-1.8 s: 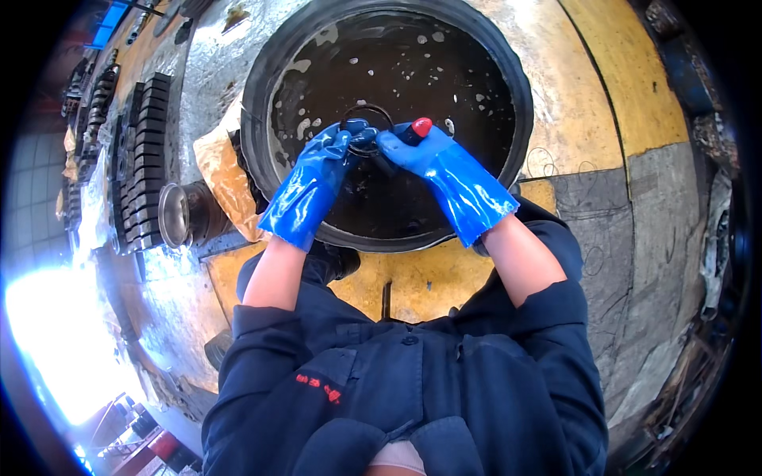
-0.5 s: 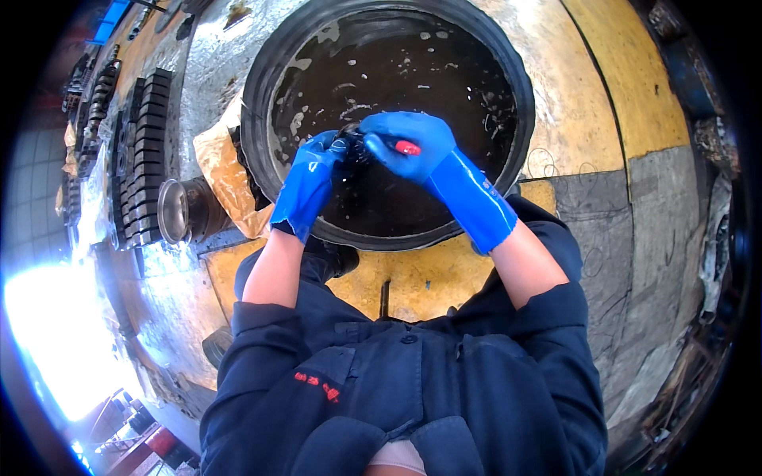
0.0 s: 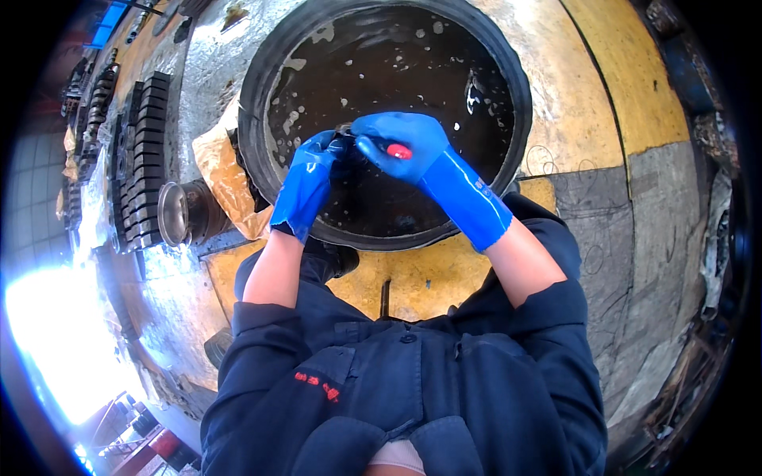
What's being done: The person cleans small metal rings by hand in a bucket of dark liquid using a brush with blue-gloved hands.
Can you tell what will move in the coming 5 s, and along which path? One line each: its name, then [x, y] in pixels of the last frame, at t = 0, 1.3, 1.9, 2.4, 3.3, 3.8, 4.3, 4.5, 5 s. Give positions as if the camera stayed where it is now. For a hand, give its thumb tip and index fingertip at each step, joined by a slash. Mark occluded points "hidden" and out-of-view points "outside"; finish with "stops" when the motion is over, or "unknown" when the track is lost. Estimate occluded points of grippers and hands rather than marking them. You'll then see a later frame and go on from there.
paintbrush with red-tipped black handle: [371, 142] [400, 126] [396, 143] [395, 160] [386, 126] [404, 141] [386, 138] [379, 159] [377, 154]
small dark metal ring: [348, 144] [357, 132] [367, 123] [376, 158] [352, 135] [344, 129] [348, 134] [352, 136] [358, 142]
left hand: [346, 139]/[355, 137] [351, 131]/[351, 125] [348, 128]/[354, 115] [374, 159]/[371, 146] [341, 131]/[347, 131] [339, 127]/[342, 123] [348, 131]/[353, 133] [351, 131]/[356, 134] [356, 140]/[353, 136]
right hand: [361, 142]/[356, 135] [389, 118]/[392, 126] [375, 136]/[382, 145] [402, 154]/[404, 148] [370, 124]/[369, 115] [400, 125]/[402, 137] [370, 140]/[377, 139] [369, 159]/[374, 154] [363, 151]/[365, 141]

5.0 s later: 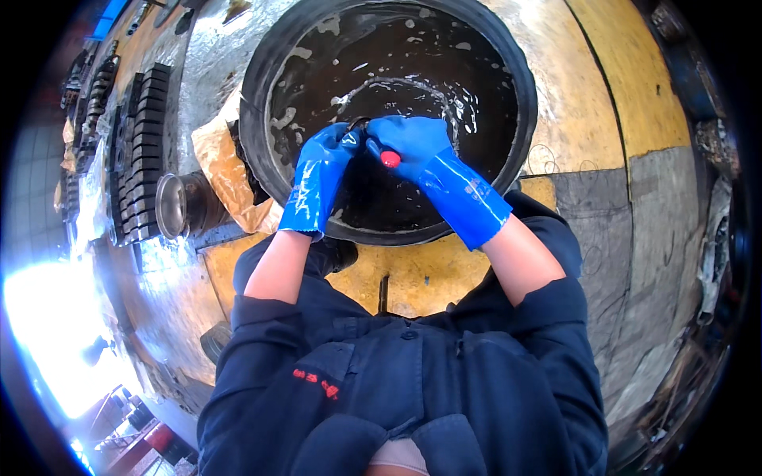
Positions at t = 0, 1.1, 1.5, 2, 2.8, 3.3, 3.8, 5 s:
paintbrush with red-tipped black handle: [379, 149] [409, 127] [384, 143] [411, 124] [414, 133] [418, 126] [432, 110] [403, 136]
small dark metal ring: [360, 137] [351, 132] [350, 132] [355, 138] [379, 129] [378, 127] [361, 137] [363, 127]
left hand: [358, 135]/[355, 131] [344, 128]/[352, 130] [345, 128]/[355, 130] [335, 132]/[349, 130] [374, 144]/[383, 128] [349, 126]/[357, 125] [359, 140]/[359, 142] [358, 130]/[358, 125]
right hand: [365, 146]/[366, 136] [393, 133]/[399, 137] [369, 146]/[378, 142] [402, 126]/[411, 127] [396, 123]/[395, 133] [389, 124]/[389, 133] [411, 108]/[412, 113] [389, 120]/[382, 129]

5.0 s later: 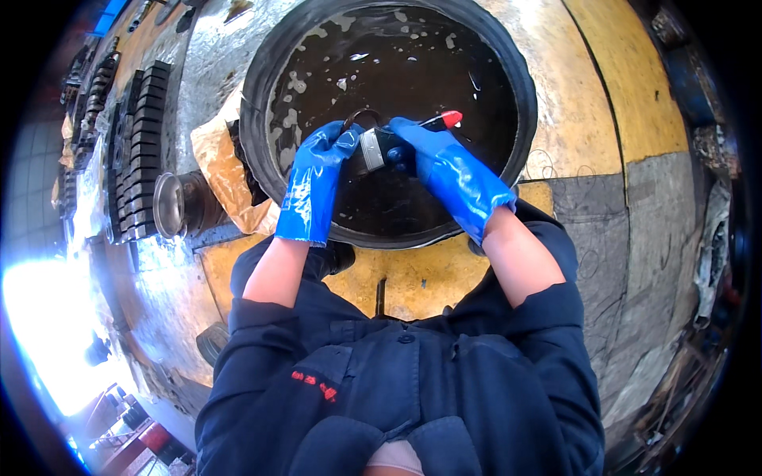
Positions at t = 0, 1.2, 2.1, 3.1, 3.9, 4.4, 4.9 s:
paintbrush with red-tipped black handle: [402, 140] [410, 112] [420, 99] [409, 100] [393, 115] [372, 143] [402, 135]
small dark metal ring: [362, 131] [203, 144] hidden hidden hidden hidden hidden
left hand: [358, 133]/[357, 129] [200, 145]/[202, 142] [395, 183]/[375, 148] [407, 216]/[401, 188] [332, 153]/[336, 154] [346, 151]/[353, 147] [342, 146]/[345, 145]
right hand: [388, 124]/[381, 133] [392, 110]/[394, 96] [408, 98]/[414, 91] [399, 100]/[407, 94] [373, 115]/[375, 129] [356, 142]/[359, 137] [389, 135]/[399, 136]

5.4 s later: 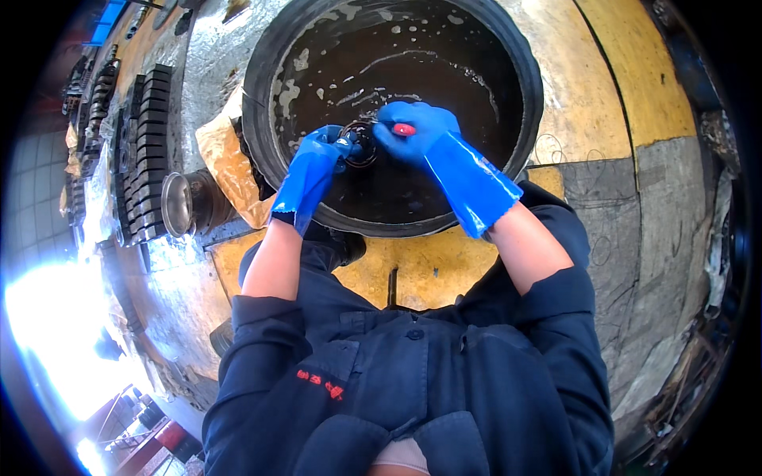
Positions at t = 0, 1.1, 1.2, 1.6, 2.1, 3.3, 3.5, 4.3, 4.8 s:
paintbrush with red-tipped black handle: [387, 129] [408, 125] [409, 126] [392, 151] [374, 143] [397, 116] [408, 124] [403, 113] [409, 126]
small copper-brown metal ring: [358, 144] [363, 112] [370, 117] [377, 150] [351, 143] [359, 130] [360, 128] [361, 125] [352, 109]
left hand: [352, 138]/[357, 136] [344, 116]/[350, 108] [354, 121]/[360, 113] [372, 151]/[376, 135] [356, 132]/[367, 126] [361, 131]/[361, 122] [357, 128]/[358, 121] [362, 127]/[362, 119] [337, 112]/[344, 102]
right hand: [373, 128]/[381, 124] [384, 123]/[394, 135] [384, 126]/[395, 137] [401, 143]/[401, 137] [359, 143]/[361, 135] [383, 114]/[396, 120] [391, 120]/[401, 133] [388, 113]/[399, 120] [387, 120]/[396, 133]

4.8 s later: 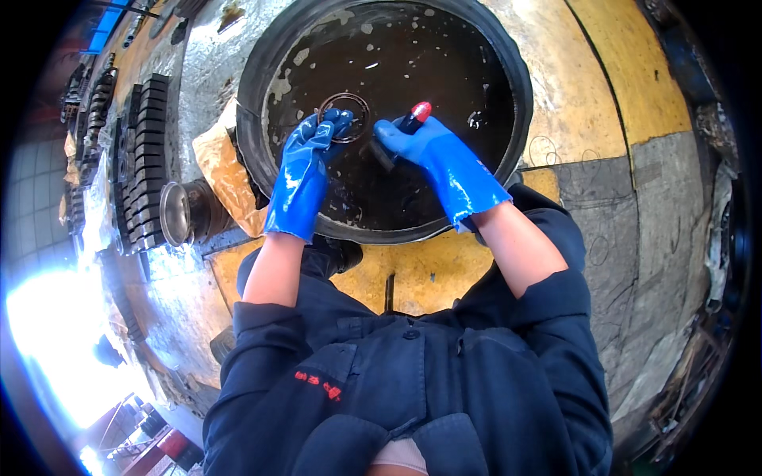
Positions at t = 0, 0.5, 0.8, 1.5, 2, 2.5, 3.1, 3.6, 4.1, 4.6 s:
paintbrush with red-tipped black handle: [400, 133] [387, 158] [408, 113] [370, 132] [368, 126] [404, 126] [394, 130] [368, 149] [376, 141] [405, 127]
small copper-brown metal ring: [344, 118] [375, 151] [345, 143] [346, 141] [346, 135] [341, 129] [350, 131] [346, 132] [349, 137] [365, 126]
left hand: [330, 122]/[336, 112] [368, 157]/[376, 138] [344, 136]/[352, 134] [346, 133]/[354, 131] [347, 133]/[353, 127] [338, 125]/[339, 121] [350, 128]/[350, 123] [346, 128]/[348, 128] [347, 130]/[353, 132] [349, 127]/[360, 122]
right hand: [378, 128]/[389, 140] [396, 148]/[396, 144] [395, 123]/[403, 116] [359, 130]/[359, 124] [359, 125]/[359, 118] [388, 123]/[401, 131] [382, 123]/[388, 133] [358, 155]/[365, 147] [369, 145]/[374, 138] [379, 121]/[386, 134]

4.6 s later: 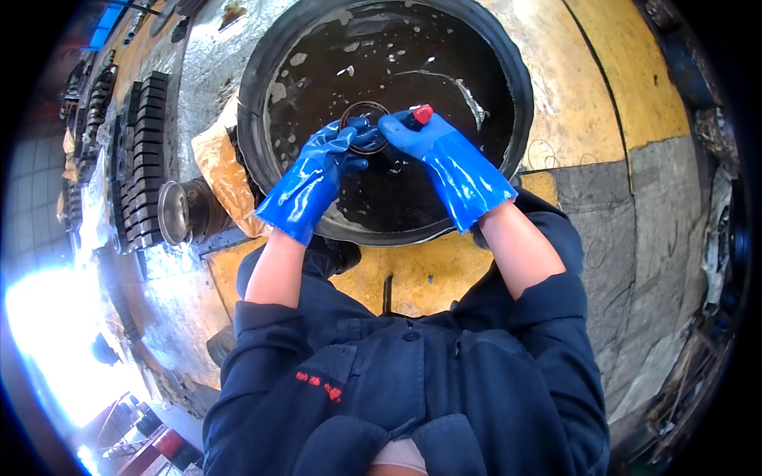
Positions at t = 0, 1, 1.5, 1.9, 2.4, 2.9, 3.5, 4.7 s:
paintbrush with red-tipped black handle: [405, 130] [369, 138] [406, 111] [414, 111] [422, 103] [431, 134] [441, 181] [426, 180]
small copper-brown metal ring: [366, 127] [338, 127] [345, 134] [353, 129] [351, 122] [341, 109] [326, 118] [237, 165]
left hand: [349, 129]/[360, 124] [330, 139]/[340, 134] [347, 135]/[351, 133] [346, 144]/[344, 129] [344, 133]/[346, 120] [324, 120]/[332, 111] [314, 129]/[317, 122] [385, 180]/[376, 143]
right hand: [380, 123]/[386, 136] [361, 137]/[357, 129] [398, 106]/[393, 111] [392, 105]/[393, 111] [427, 82]/[414, 91] [416, 130]/[416, 134] [429, 179]/[431, 171] [418, 180]/[432, 184]

